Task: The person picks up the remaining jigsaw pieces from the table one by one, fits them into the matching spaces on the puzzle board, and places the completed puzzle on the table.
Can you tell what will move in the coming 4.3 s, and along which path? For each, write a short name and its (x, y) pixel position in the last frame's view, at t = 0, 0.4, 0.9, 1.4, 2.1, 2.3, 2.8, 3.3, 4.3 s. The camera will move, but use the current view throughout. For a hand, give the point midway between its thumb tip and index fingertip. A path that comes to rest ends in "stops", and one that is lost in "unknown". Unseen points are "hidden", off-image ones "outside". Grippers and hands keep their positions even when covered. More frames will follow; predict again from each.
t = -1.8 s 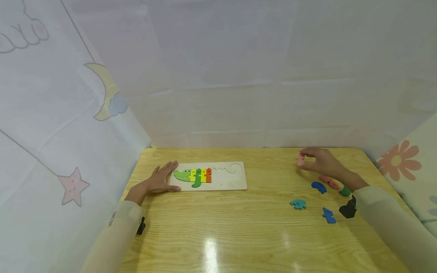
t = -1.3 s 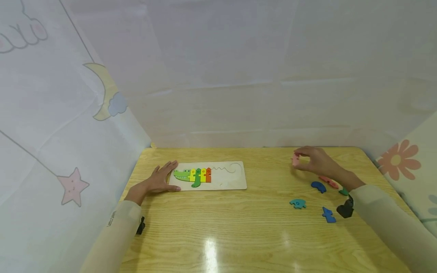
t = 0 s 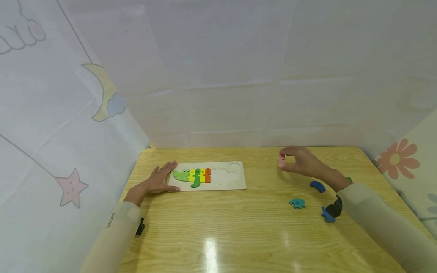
light pink puzzle piece: (281, 162) (278, 162) (273, 163) (267, 164) (258, 167) (255, 167) (248, 168) (243, 169) (232, 172)
right hand: (285, 162) (281, 163) (276, 164) (270, 166) (261, 168) (258, 168) (251, 169) (246, 170) (235, 174)

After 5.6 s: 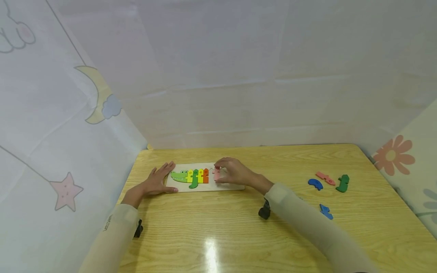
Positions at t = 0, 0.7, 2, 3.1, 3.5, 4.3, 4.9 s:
right hand: (219, 175) (215, 176) (213, 177) (212, 177) (215, 176) (223, 174) (231, 175)

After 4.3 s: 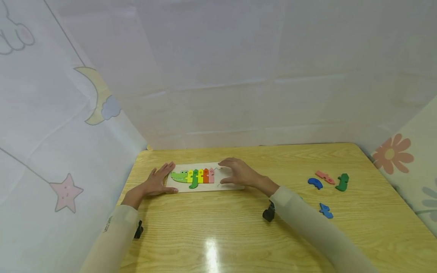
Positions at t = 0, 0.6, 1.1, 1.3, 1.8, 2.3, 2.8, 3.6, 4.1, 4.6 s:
right hand: (224, 174) (231, 175) (239, 176) (241, 176) (248, 176) (254, 176) (260, 176) (272, 175) (279, 174) (286, 172)

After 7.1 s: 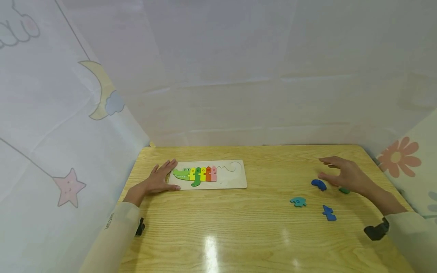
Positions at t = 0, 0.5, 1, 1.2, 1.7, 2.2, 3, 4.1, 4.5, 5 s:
coral pink puzzle piece: (322, 175) (322, 175) (322, 175) (328, 178) (329, 178) (327, 177) (317, 170) (317, 170) (316, 170) (314, 170)
right hand: (326, 170) (331, 172) (333, 177) (335, 177) (334, 180) (331, 178) (321, 169) (325, 170) (321, 170) (318, 169)

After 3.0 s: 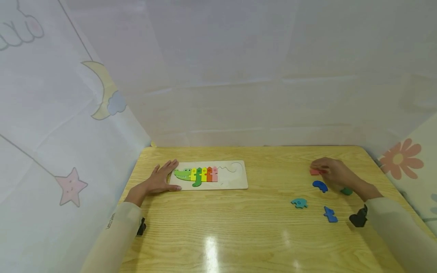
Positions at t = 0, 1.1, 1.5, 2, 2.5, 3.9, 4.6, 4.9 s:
coral pink puzzle piece: (318, 171) (319, 171) (317, 171) (315, 171) (314, 171) (310, 166) (303, 163) (300, 163)
right hand: (322, 170) (326, 171) (323, 171) (319, 171) (318, 172) (315, 166) (308, 166) (304, 165)

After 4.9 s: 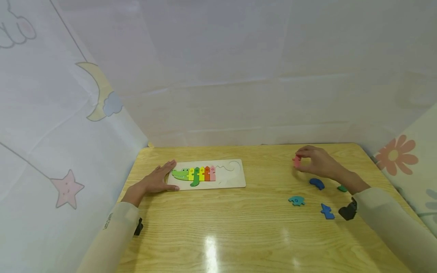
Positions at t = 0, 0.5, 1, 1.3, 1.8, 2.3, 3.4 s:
coral pink puzzle piece: (297, 161) (290, 161) (283, 162) (280, 161) (273, 160) (268, 159) (256, 161)
right hand: (301, 163) (293, 164) (286, 163) (283, 162) (277, 160) (271, 161) (259, 162)

